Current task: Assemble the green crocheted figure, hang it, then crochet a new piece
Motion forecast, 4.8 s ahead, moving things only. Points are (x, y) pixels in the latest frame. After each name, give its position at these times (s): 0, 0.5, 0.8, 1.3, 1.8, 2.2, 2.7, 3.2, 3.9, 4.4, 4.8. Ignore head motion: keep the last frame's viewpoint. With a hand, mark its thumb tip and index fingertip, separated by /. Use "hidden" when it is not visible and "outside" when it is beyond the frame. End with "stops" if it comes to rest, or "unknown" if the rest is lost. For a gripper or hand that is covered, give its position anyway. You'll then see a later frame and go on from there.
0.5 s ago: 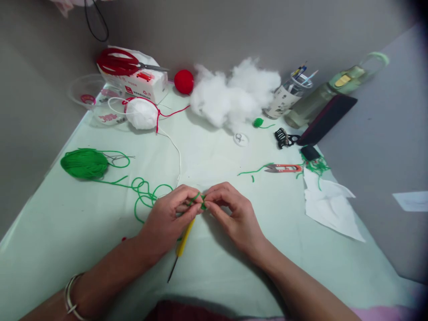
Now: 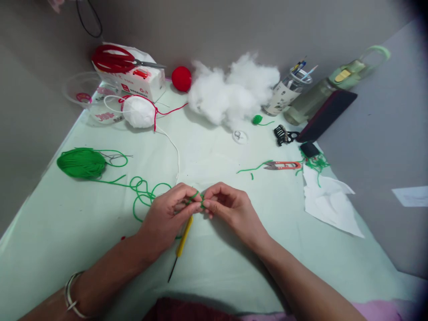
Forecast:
yellow-handled crochet hook: (183, 240) (184, 242) (183, 241) (183, 239) (185, 236) (185, 237) (184, 239) (182, 242) (180, 244) (179, 245) (176, 247)
left hand: (200, 203)/(199, 204) (200, 204)/(201, 207) (200, 203)/(199, 205) (201, 203)/(201, 205) (202, 197)/(204, 203) (202, 195)/(199, 201) (200, 196)/(197, 200) (203, 200)/(196, 197) (202, 201)/(203, 199) (207, 201)/(199, 203) (203, 202)/(196, 195)
right hand: (201, 201)/(205, 202) (201, 201)/(205, 201) (201, 203)/(202, 202) (204, 202)/(204, 204) (205, 204)/(203, 204) (214, 198)/(210, 206) (202, 208)/(201, 204) (210, 201)/(206, 201) (209, 200)/(208, 204) (209, 202)/(207, 203) (210, 204)/(206, 202)

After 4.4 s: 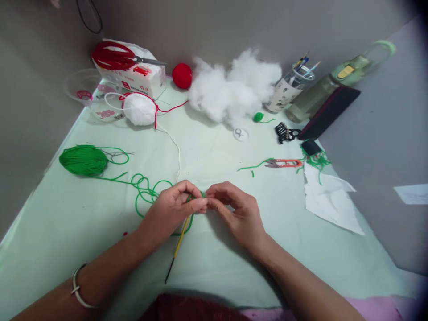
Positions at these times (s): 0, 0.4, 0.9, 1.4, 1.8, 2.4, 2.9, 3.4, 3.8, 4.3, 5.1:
small green crochet piece: (203, 196) (199, 200) (195, 198) (197, 195) (197, 194) (200, 200) (188, 188) (191, 215) (184, 315) hidden hidden
yellow-handled crochet hook: (180, 240) (178, 242) (173, 242) (173, 241) (173, 242) (171, 250) (168, 241) (178, 285) outside hidden hidden
orange thread snips: (285, 163) (285, 163) (285, 163) (272, 165) (222, 189) (216, 193) (253, 163) (278, 177) stops
left hand: (207, 197)/(200, 200) (204, 198)/(197, 192) (199, 193)/(190, 189) (199, 190)/(191, 188) (199, 191)/(191, 188) (204, 199)/(196, 194) (186, 188)/(181, 183) (195, 218)/(184, 210) (181, 312)/(178, 293) unknown
right hand: (210, 199)/(207, 200) (211, 201)/(207, 198) (223, 191)/(215, 189) (281, 170)/(273, 167) (231, 191)/(220, 196) (220, 190)/(216, 200) (254, 170)/(251, 168) (187, 266)/(172, 260) outside unknown

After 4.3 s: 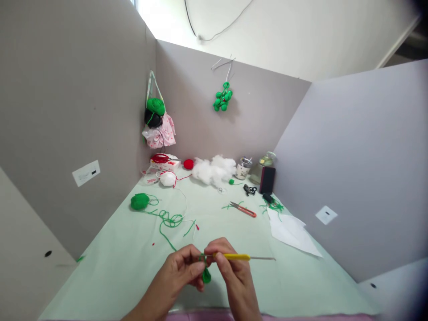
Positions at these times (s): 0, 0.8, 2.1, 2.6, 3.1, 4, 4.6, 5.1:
small green crochet piece: (206, 273) (199, 280) (217, 262) (213, 266) (210, 265) (211, 267) (211, 269) (213, 271)
yellow-handled crochet hook: (235, 257) (224, 285) (267, 284) (264, 291) (256, 295) (257, 297) (255, 296) (263, 284)
left hand: (209, 260)/(204, 269) (203, 265)/(203, 270) (222, 253)/(219, 259) (217, 255)/(218, 264) (214, 255)/(212, 261) (216, 257)/(215, 266) (216, 259)/(215, 267) (218, 262)/(216, 266)
right hand: (216, 253)/(203, 256) (202, 276)/(203, 270) (240, 268)/(231, 269) (236, 274)/(228, 274) (231, 279)/(224, 278) (232, 282)/(225, 279) (232, 282)/(224, 279) (239, 270)/(231, 274)

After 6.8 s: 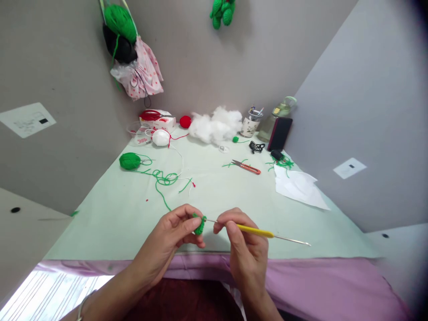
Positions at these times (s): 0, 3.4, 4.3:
small green crochet piece: (199, 226) hidden (245, 223)
yellow-handled crochet hook: (253, 231) hidden (271, 233)
left hand: (205, 216)/(203, 221) (263, 215)/(266, 209) (295, 183)/(291, 177)

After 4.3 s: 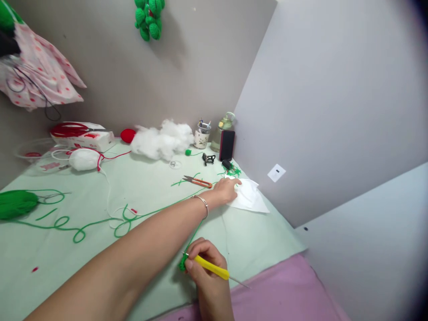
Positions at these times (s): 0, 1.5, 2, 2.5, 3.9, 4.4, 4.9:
small green crochet piece: (183, 263) (131, 307) (123, 281) (119, 287) (120, 274) (119, 268) (121, 280)
yellow-handled crochet hook: (212, 267) outside (161, 294) (161, 295) (158, 284) (160, 274) (163, 276)
right hand: (185, 259)/(190, 261) (135, 299)/(147, 305) (124, 276)/(131, 281) (125, 279)/(129, 285) (119, 274)/(125, 272) (139, 264)/(134, 255) (137, 269)/(134, 276)

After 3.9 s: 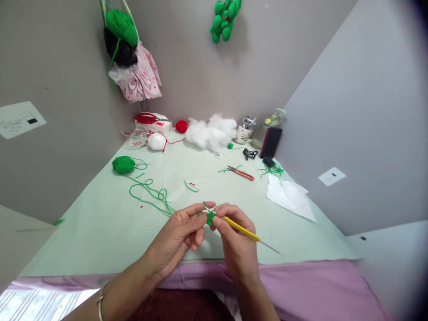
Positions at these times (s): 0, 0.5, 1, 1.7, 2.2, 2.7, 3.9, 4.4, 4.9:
small green crochet piece: (210, 218) (209, 214) (212, 221) (212, 221) (210, 224) (210, 223) (215, 226) (217, 233) (220, 241)
yellow-handled crochet hook: (241, 229) (239, 225) (245, 225) (245, 224) (253, 220) (246, 257) (253, 227) (263, 237) (278, 251)
left hand: (211, 211)/(216, 204) (210, 212)/(211, 199) (214, 218)/(206, 191) (214, 218)/(209, 194) (212, 217)/(210, 196) (213, 221)/(208, 197) (220, 225)/(216, 210) unknown
right hand: (212, 217)/(215, 217) (222, 215)/(216, 209) (225, 216)/(221, 221) (224, 216)/(217, 215) (236, 217)/(224, 220) (222, 234)/(211, 227) (235, 224)/(226, 227) unknown

